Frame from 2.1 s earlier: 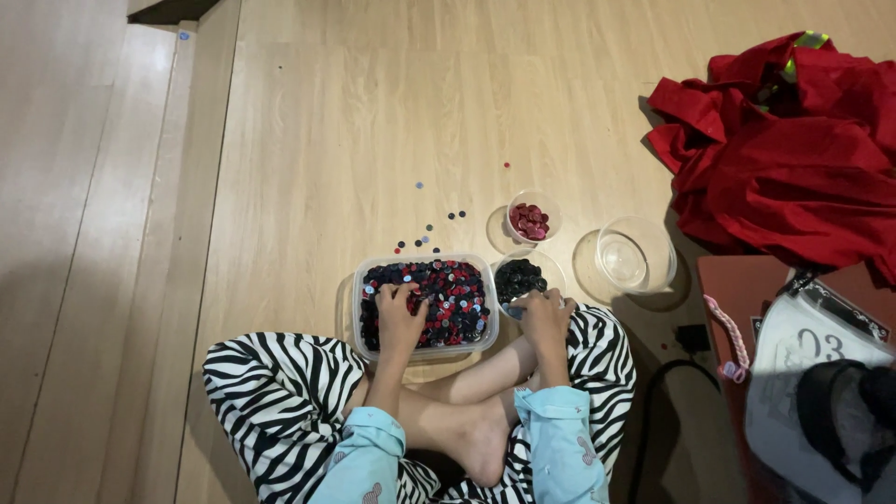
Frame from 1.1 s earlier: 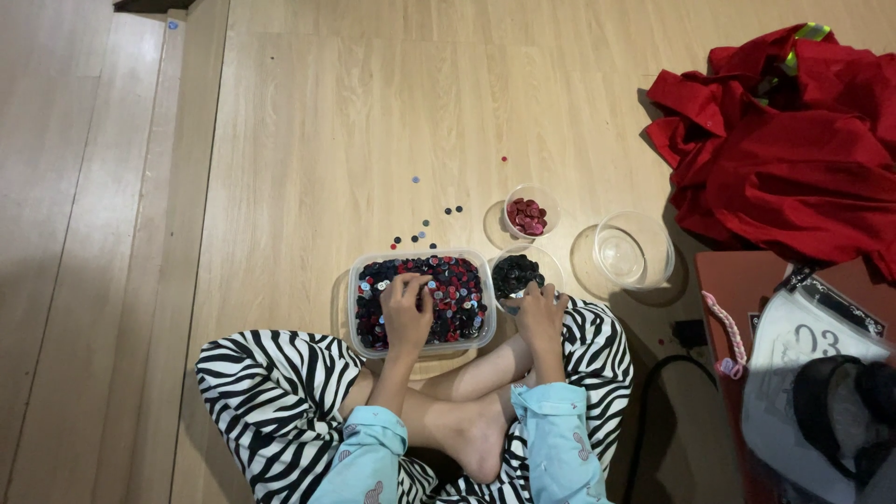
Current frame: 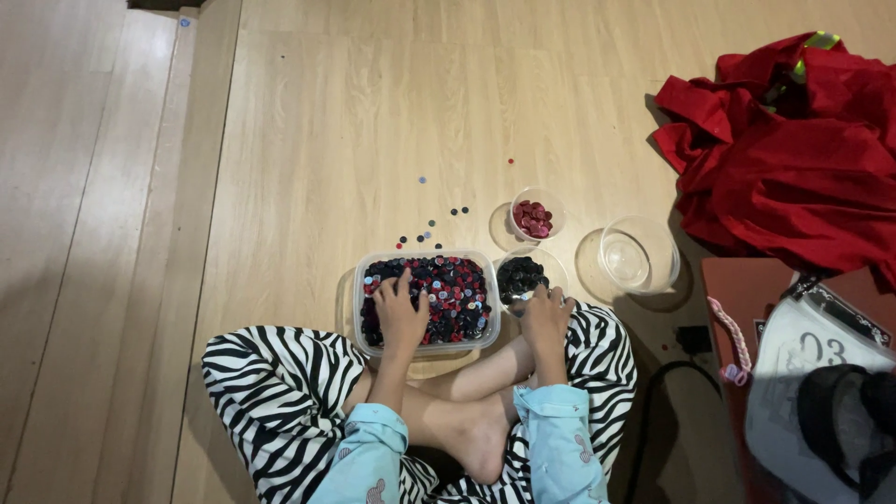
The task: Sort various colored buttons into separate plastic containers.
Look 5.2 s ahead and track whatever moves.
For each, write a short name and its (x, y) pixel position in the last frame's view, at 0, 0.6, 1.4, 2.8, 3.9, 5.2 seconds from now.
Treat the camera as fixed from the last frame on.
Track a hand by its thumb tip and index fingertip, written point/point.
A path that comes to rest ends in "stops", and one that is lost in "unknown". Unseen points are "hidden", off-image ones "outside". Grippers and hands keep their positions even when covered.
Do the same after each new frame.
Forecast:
light blue button: hidden (412, 282) (446, 287) hidden hidden hidden
left hand: (422, 295)/(409, 274) (415, 288)/(413, 283) (441, 289)/(439, 290) (401, 292)/(398, 283) (397, 294)/(387, 273) (448, 302)/(445, 279)
right hand: (536, 311)/(529, 313) (448, 291)/(435, 282) (451, 289)/(451, 284) (522, 290)/(519, 278) (511, 287)/(508, 274) (458, 298)/(459, 289)

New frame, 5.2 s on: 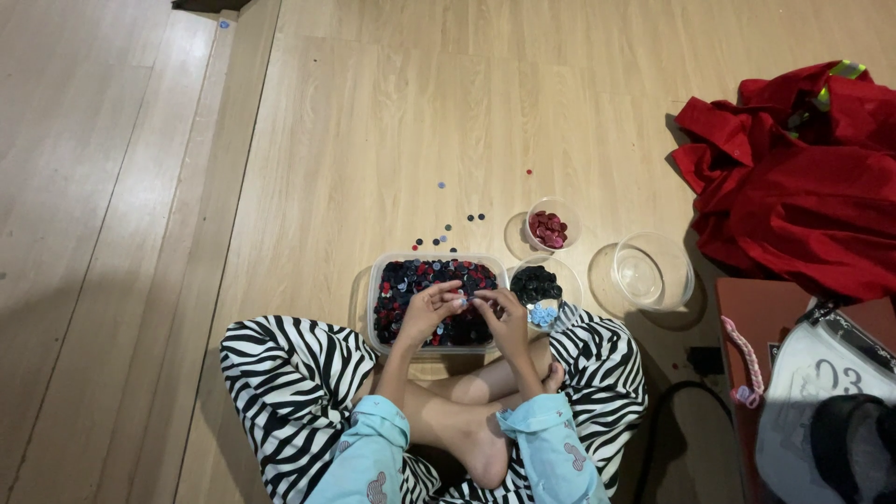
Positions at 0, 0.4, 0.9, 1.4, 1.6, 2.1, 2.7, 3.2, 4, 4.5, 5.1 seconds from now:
light blue button: (462, 298) (474, 302) (546, 318) hidden hidden hidden hidden hidden hidden hidden hidden
light blue button: hidden hidden hidden hidden hidden (436, 286) (471, 311) (541, 308) hidden hidden hidden
left hand: (463, 304)/(461, 282) (448, 290)/(449, 279) (433, 281)/(427, 280) (442, 289)/(434, 298) (421, 291)/(412, 290) (438, 288)/(435, 291) (472, 311)/(466, 310) (490, 333)/(486, 314) (482, 330)/(479, 325) (480, 308)/(481, 305) (480, 314)/(478, 304)
right hand: (473, 300)/(475, 292) (472, 303)/(472, 297) (542, 320)/(545, 320) (481, 307)/(480, 297) (489, 304)/(484, 297) (488, 305)/(482, 297) (481, 312)/(486, 308) (531, 306)/(541, 300) (501, 328)/(497, 323) (494, 308)/(492, 300) (486, 311)/(482, 307)

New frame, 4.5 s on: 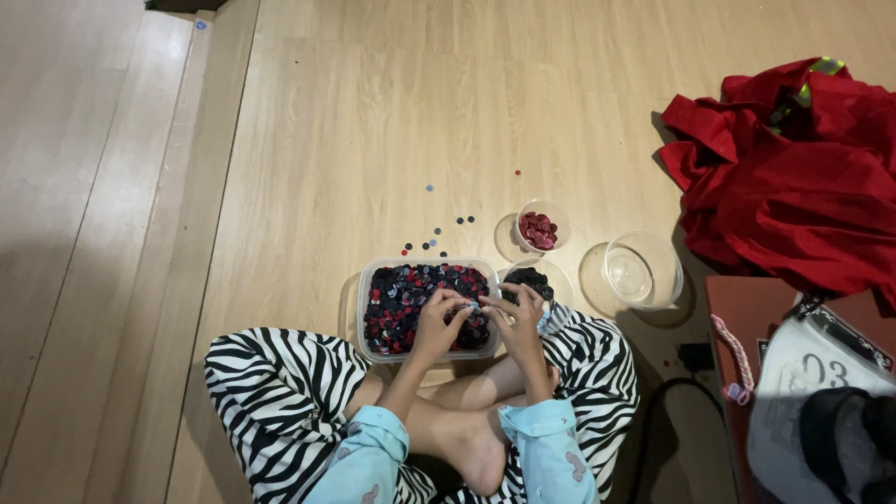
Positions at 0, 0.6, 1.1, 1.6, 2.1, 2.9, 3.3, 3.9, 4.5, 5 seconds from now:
light blue button: (473, 305) (469, 306) (522, 310) hidden hidden hidden hidden hidden hidden hidden
light blue button: hidden hidden hidden hidden hidden (472, 304) (527, 306) hidden hidden hidden
light blue button: hidden hidden hidden hidden hidden hidden hidden hidden (391, 299) (429, 305)
left hand: (471, 308)/(471, 306) (471, 314)/(468, 305) (449, 308)/(450, 303) (477, 341)/(476, 320) (470, 321)/(465, 319) (470, 322)/(474, 306) (410, 302)/(413, 281) (394, 293)/(391, 293) (390, 306)/(385, 295) (432, 305)/(423, 310)
right hand: (484, 308)/(482, 300) (477, 311)/(473, 308) (509, 298)/(509, 294) (524, 312)/(528, 301) (482, 317)/(482, 311) (476, 309)/(479, 306) (516, 302)/(523, 302) (516, 300)/(522, 299) (512, 303)/(513, 299) (505, 304)/(505, 300)

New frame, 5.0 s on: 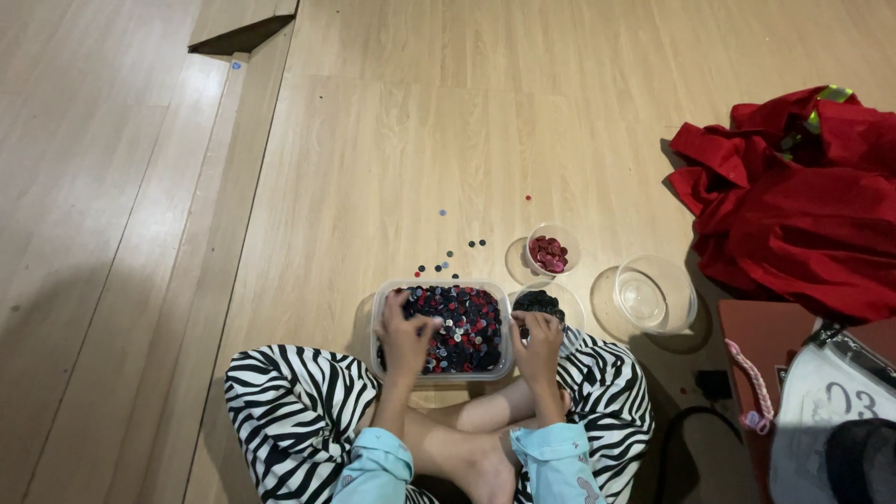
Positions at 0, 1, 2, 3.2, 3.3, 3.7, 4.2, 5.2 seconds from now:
light blue button: (438, 322) (536, 332) hidden hidden hidden hidden hidden hidden
light blue button: hidden hidden hidden (413, 312) (409, 305) (395, 302) (421, 302) hidden
left hand: (441, 322)/(433, 327) (447, 311)/(423, 289) (423, 307)/(415, 301) (416, 310)/(410, 302) (412, 305)/(406, 298) (394, 300)/(390, 293) (424, 307)/(420, 295) (452, 334)/(454, 313)
right hand: (512, 322)/(513, 318) (539, 330)/(540, 328) (474, 335)/(467, 326) (435, 312)/(438, 310) (433, 308)/(435, 307) (424, 314)/(424, 306) (434, 306)/(434, 303) (506, 319)/(503, 314)

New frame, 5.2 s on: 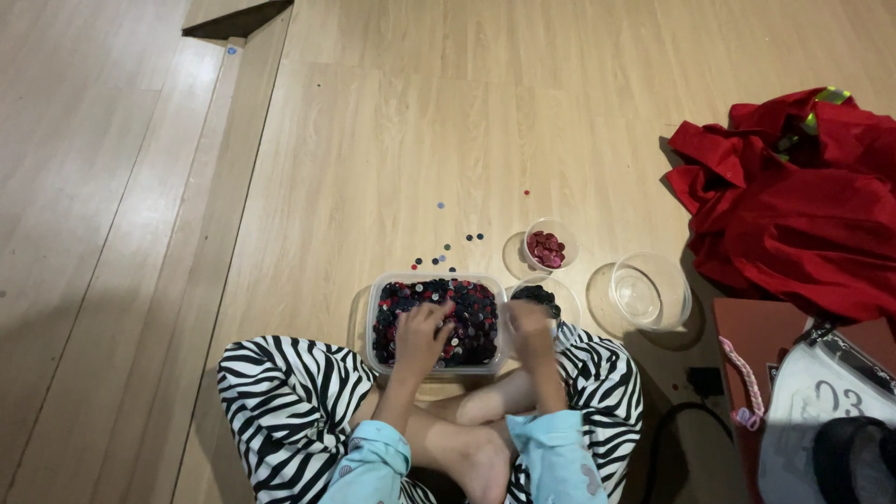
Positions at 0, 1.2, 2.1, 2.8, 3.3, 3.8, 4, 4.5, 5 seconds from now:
left hand: (451, 326)/(454, 306) (438, 309)/(435, 308) (455, 325)/(461, 314) (447, 334)/(440, 326) (409, 303)/(414, 293) (445, 347)/(407, 301) (445, 343)/(412, 300) (425, 303)/(420, 301) (425, 297)/(422, 298)
right hand: (506, 313)/(503, 308) (496, 321)/(489, 315) (465, 325)/(465, 321) (504, 316)/(504, 309) (456, 334)/(466, 310) (445, 327)/(469, 303) (441, 332)/(457, 305) (467, 318)/(468, 304) (465, 320)/(461, 307)

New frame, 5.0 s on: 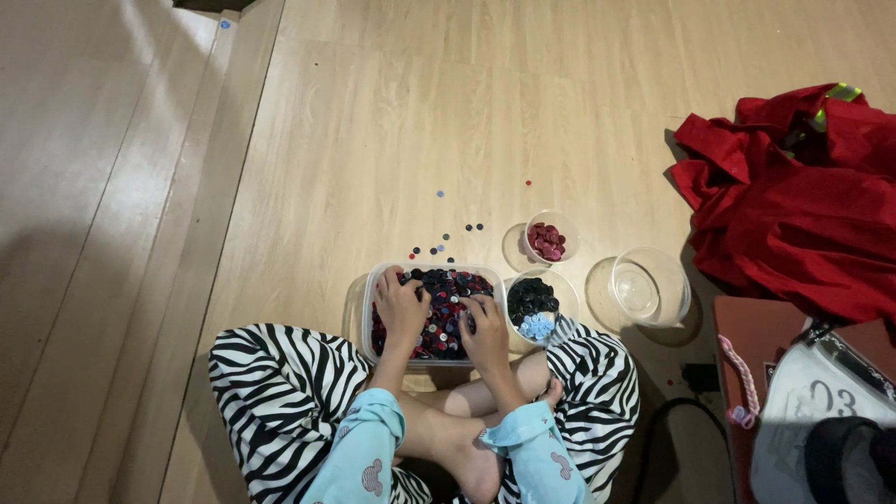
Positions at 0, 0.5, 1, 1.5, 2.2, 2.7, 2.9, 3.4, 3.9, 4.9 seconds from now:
light blue button: hidden hidden (428, 296) (436, 299) (452, 305) (532, 316) (545, 325) hidden hidden hidden
left hand: (422, 290)/(419, 290) (422, 311)/(416, 306) (432, 296)/(424, 295) (439, 303)/(440, 297) (450, 310)/(450, 286) (421, 294)/(423, 282) (410, 302)/(402, 285) (450, 320)/(457, 308) (422, 295)/(411, 299) (435, 308)/(426, 304)
right hand: (462, 314)/(459, 301) (472, 302)/(478, 285) (426, 334)/(428, 307) (470, 308)/(473, 303) (456, 312)/(451, 302) (518, 309)/(521, 301) (534, 321)/(536, 318) (501, 312)/(496, 303) (450, 326)/(453, 317) (481, 307)/(475, 295)

